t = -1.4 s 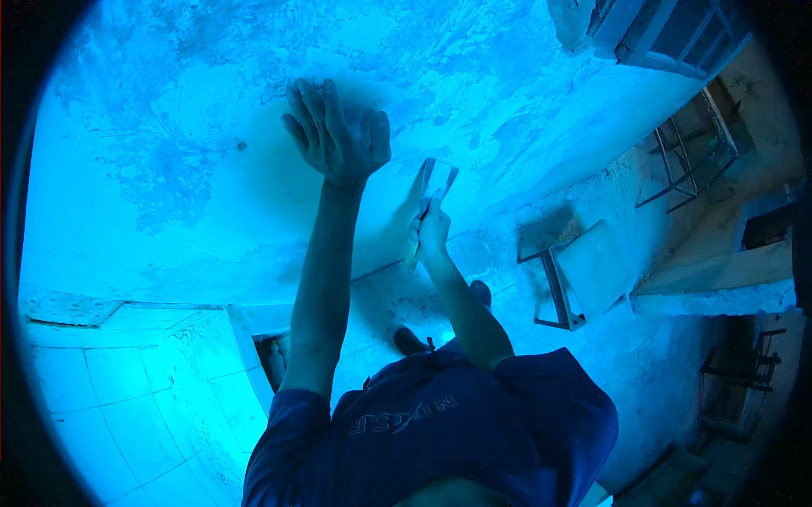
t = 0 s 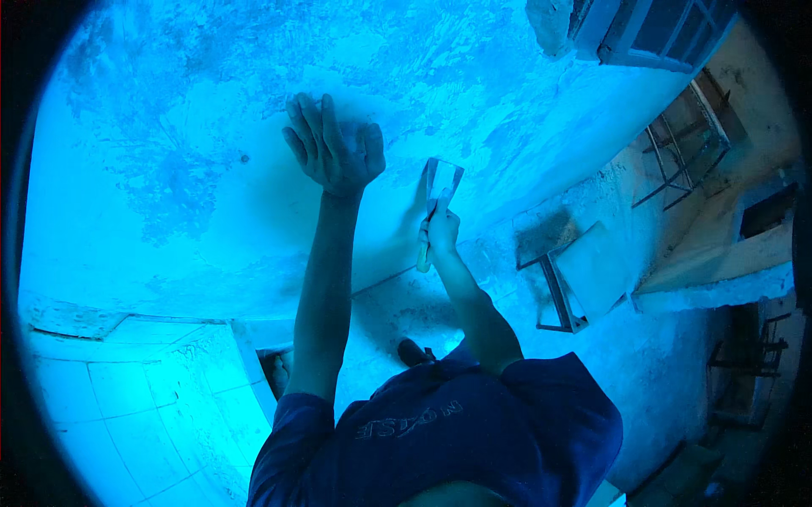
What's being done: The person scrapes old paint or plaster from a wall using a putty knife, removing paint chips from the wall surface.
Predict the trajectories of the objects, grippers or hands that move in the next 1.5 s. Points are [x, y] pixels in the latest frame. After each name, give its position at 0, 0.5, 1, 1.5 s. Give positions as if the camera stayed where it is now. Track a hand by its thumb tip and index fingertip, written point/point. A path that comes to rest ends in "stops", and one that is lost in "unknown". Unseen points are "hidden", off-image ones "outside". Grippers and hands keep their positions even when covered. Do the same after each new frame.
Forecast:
wide metal putty knife: [438, 200] [445, 196] [521, 209] [466, 289]
left hand: [369, 121]/[323, 96] [361, 122]/[317, 99] [373, 116]/[333, 90] [341, 249]/[326, 238]
right hand: [445, 192]/[432, 217] [450, 190]/[439, 211] [554, 174]/[533, 188] [470, 287]/[467, 308]

